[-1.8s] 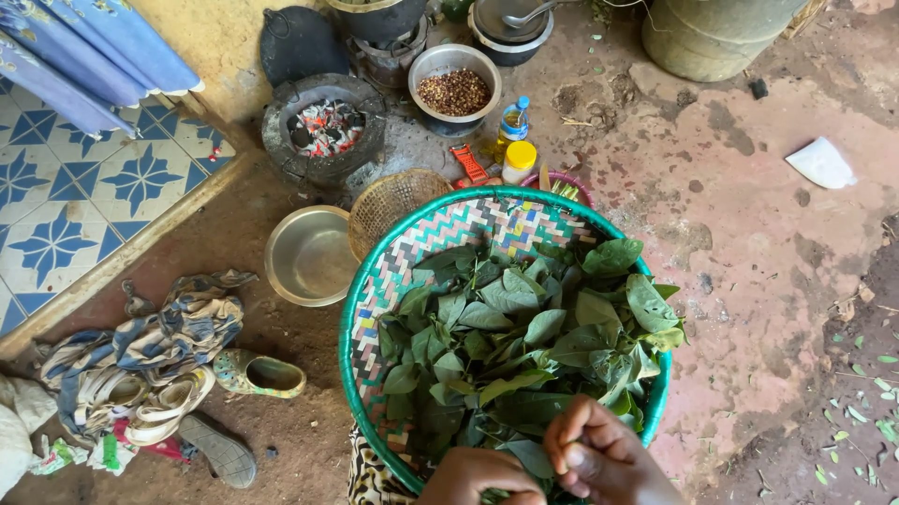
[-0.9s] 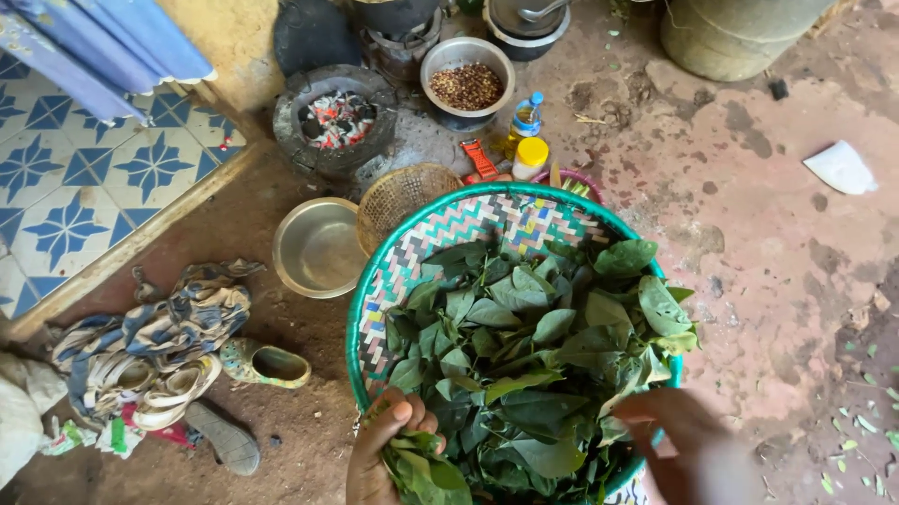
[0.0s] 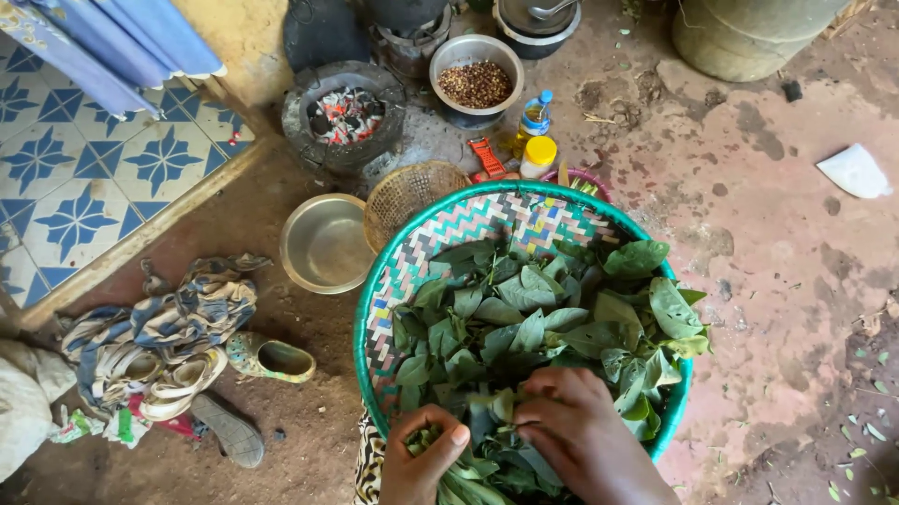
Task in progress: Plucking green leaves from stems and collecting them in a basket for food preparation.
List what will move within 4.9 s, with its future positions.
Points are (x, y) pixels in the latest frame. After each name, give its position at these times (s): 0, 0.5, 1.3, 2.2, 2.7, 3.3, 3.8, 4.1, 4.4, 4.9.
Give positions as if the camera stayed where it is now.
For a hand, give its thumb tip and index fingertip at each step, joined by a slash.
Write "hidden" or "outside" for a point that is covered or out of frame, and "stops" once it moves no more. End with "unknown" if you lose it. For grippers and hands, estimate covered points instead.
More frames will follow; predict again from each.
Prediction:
bunch of green leaves: (452, 474) (489, 494) (511, 492) (504, 499) (423, 481) (445, 470) (468, 469) (479, 471) (473, 482) (451, 463)
green leaf sprig: (494, 410) (541, 438) (540, 445) hidden hidden hidden hidden hidden hidden hidden
left hand: (462, 426)/(462, 436) (544, 474)/(541, 439) outside/(553, 476) outside (403, 437)/(415, 452) (464, 441)/(457, 438) (510, 453)/(506, 452) (523, 473)/(491, 427) (523, 481)/(508, 445) (487, 451)/(483, 452)
right hand: (518, 433)/(516, 424) (557, 473)/(549, 467) (546, 491)/(544, 489) (549, 478)/(555, 497) (596, 428)/(585, 420) (737, 410)/(749, 387) (523, 405)/(514, 366) (505, 458)/(489, 427) (519, 464)/(515, 471) (543, 441)/(536, 439)

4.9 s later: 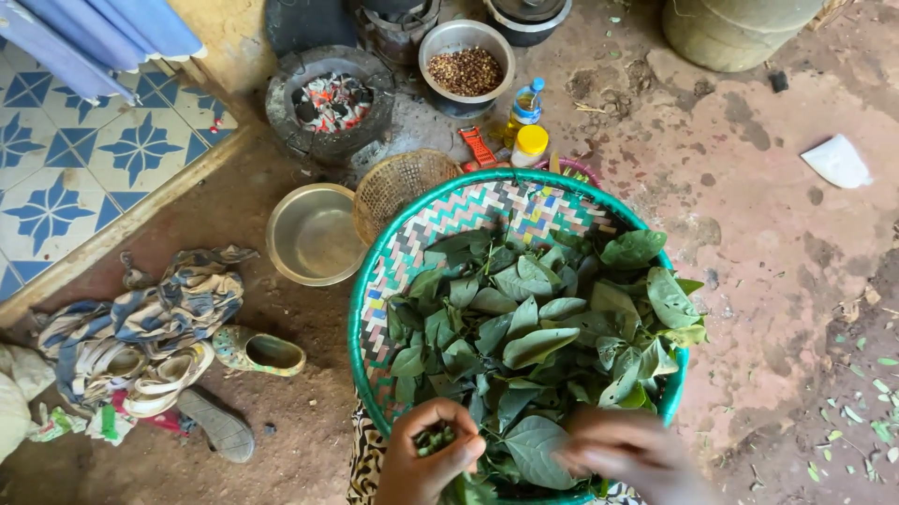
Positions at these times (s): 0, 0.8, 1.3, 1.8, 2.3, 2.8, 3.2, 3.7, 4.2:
bunch of green leaves: (447, 457) (494, 482) (502, 483) (474, 476) (433, 465) (437, 472) (483, 477) (505, 494) (477, 481)
green leaf sprig: hidden hidden hidden hidden hidden (515, 411) (534, 448) (512, 429) (556, 482)
left hand: (483, 444)/(479, 445) (538, 453)/(521, 425) (534, 457)/(514, 462) (492, 484)/(488, 488) (403, 407)/(398, 422) (476, 463)/(479, 460) (531, 460)/(527, 427) (535, 465)/(525, 467) (523, 473)/(518, 482)
right hand: (539, 433)/(532, 431) (531, 444)/(542, 435) (522, 457)/(526, 456) (656, 449)/(645, 472) (688, 427)/(682, 407) (531, 436)/(529, 420) (547, 457)/(535, 454) (533, 463)/(531, 453) (581, 437)/(577, 440)

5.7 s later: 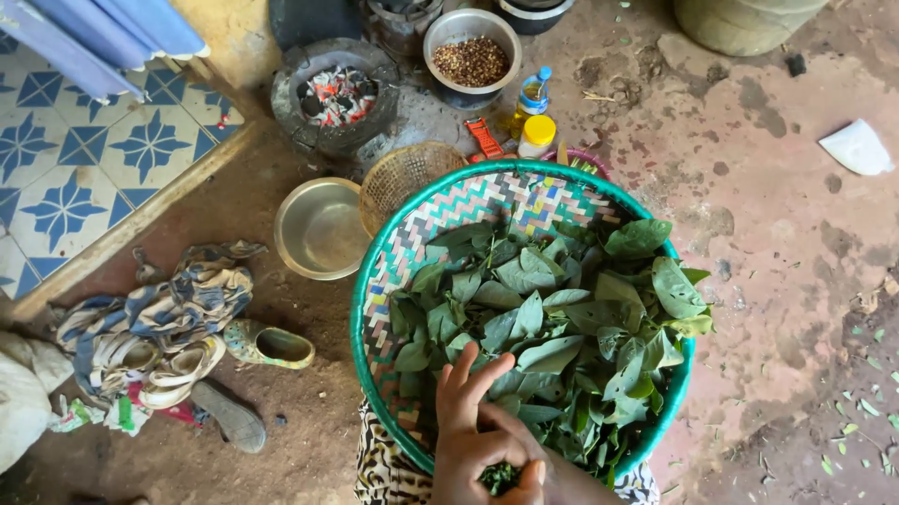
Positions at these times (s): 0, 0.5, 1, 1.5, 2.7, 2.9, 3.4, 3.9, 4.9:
bunch of green leaves: (499, 478) (513, 462) (455, 453) (426, 445) (451, 461) (413, 452) (440, 451) (476, 446) (496, 465)
left hand: (541, 455)/(522, 482) (529, 455)/(488, 369) (485, 461)/(449, 388) (469, 434)/(445, 404) (484, 490)/(475, 459) (442, 452)/(427, 428) (478, 445)/(464, 425) (504, 435)/(490, 419) (510, 500)/(517, 431)
right hand: (494, 411)/(490, 361) outside/(485, 417) (469, 504)/(465, 405) (518, 372)/(522, 366) (720, 418)/(713, 415) (729, 431)/(729, 392) (524, 363)/(507, 350) (521, 426)/(517, 410) (525, 425)/(524, 422)

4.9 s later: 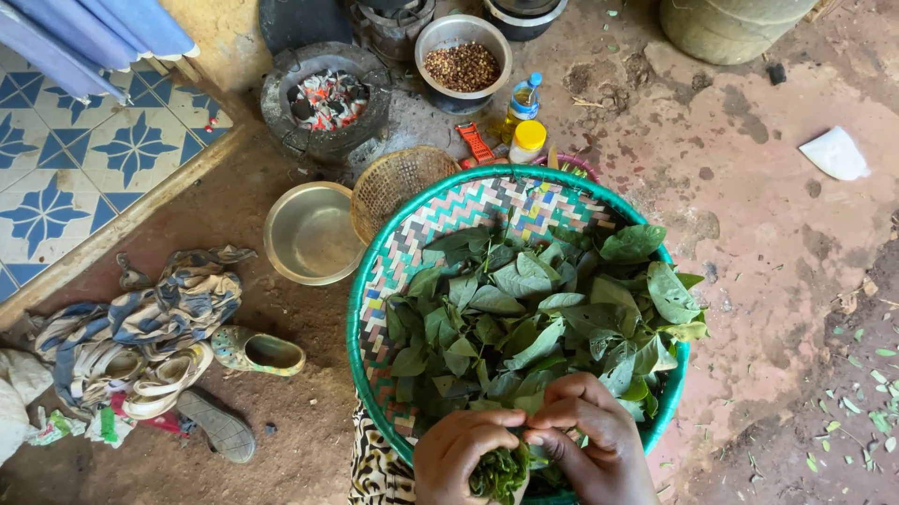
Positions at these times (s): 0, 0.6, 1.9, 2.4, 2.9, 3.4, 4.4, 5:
bunch of green leaves: (501, 470) (510, 466) (489, 454) (455, 434) (474, 426) (463, 438) (461, 455) (486, 464)
left hand: outside/(520, 436) (539, 471)/(519, 427) (530, 451)/(511, 445) (474, 434)/(460, 414) (501, 416)/(482, 402) (514, 449)/(493, 399) (514, 445)/(485, 420) (520, 470)/(508, 434)
right hand: (527, 429)/(527, 426) (524, 431)/(522, 428) (530, 429)/(523, 441) (635, 423)/(608, 434) (750, 418)/(733, 392) (498, 447)/(501, 446) (528, 418)/(516, 395) (522, 442)/(507, 419)

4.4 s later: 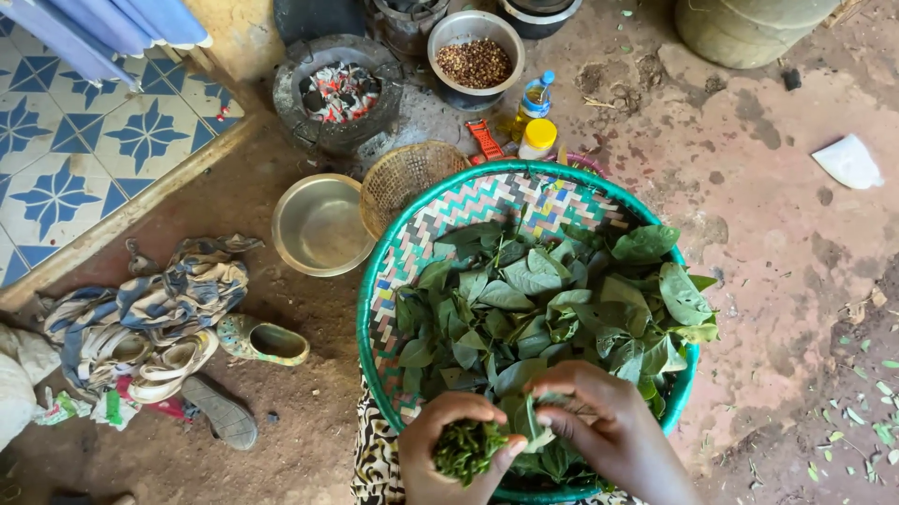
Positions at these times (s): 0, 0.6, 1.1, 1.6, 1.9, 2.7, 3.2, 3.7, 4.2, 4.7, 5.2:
bunch of green leaves: (469, 449) (493, 459) (492, 457) (483, 464) (524, 460) (429, 446) (399, 447) (406, 442) (488, 441) (484, 441) (516, 458)
green leaf sprig: (525, 418) (520, 419) (532, 478) (522, 428) hidden hidden hidden hidden hidden hidden hidden
green leaf sprig: hidden hidden hidden hidden hidden hidden hidden (541, 379) (546, 441) (541, 454) hidden
left hand: (523, 441)/(494, 416) (527, 466)/(515, 430) (529, 472)/(521, 454) (520, 494)/(509, 440) (518, 454)/(530, 430) (449, 453)/(440, 429) (419, 438)/(406, 419) (443, 442)/(428, 423) (536, 446)/(516, 421) (535, 439)/(515, 420) (539, 450)/(527, 419)
right hand: (536, 415)/(525, 392) (530, 439)/(516, 415) (529, 465)/(522, 455) (544, 417)/(546, 404) (545, 435)/(531, 430) (772, 424)/(761, 446) (569, 387)/(558, 354) (569, 358)/(545, 340) (545, 417)/(541, 403) (546, 421)/(534, 415) (535, 428)/(531, 414)

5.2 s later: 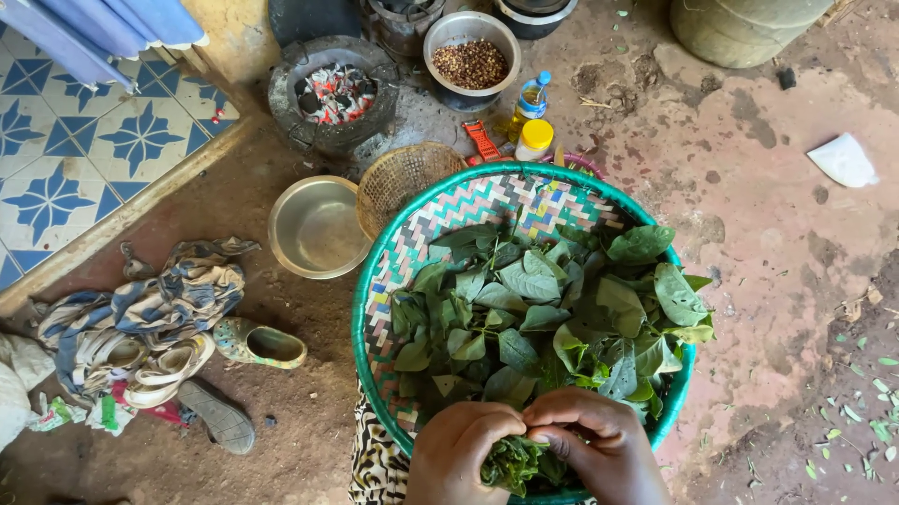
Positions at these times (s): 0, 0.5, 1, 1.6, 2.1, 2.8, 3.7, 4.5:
bunch of green leaves: (513, 463) (503, 453) (516, 469) (436, 443) (430, 440) (453, 453) (472, 432) (475, 431)
green leaf sprig: hidden hidden hidden hidden hidden (544, 401) (523, 451) hidden
left hand: (536, 454)/(524, 423) (538, 455)/(520, 428) (537, 486)/(519, 449) (456, 454)/(460, 441) (469, 449)/(464, 430) (494, 456)/(486, 430) (513, 424)/(502, 419) (522, 425)/(508, 411)
right hand: (532, 432)/(528, 418) (533, 445)/(522, 435) (537, 456)/(529, 448) (736, 412)/(749, 411) (523, 256)/(485, 261) (542, 369)/(539, 389) (523, 414)/(511, 442) (716, 394)/(706, 384)

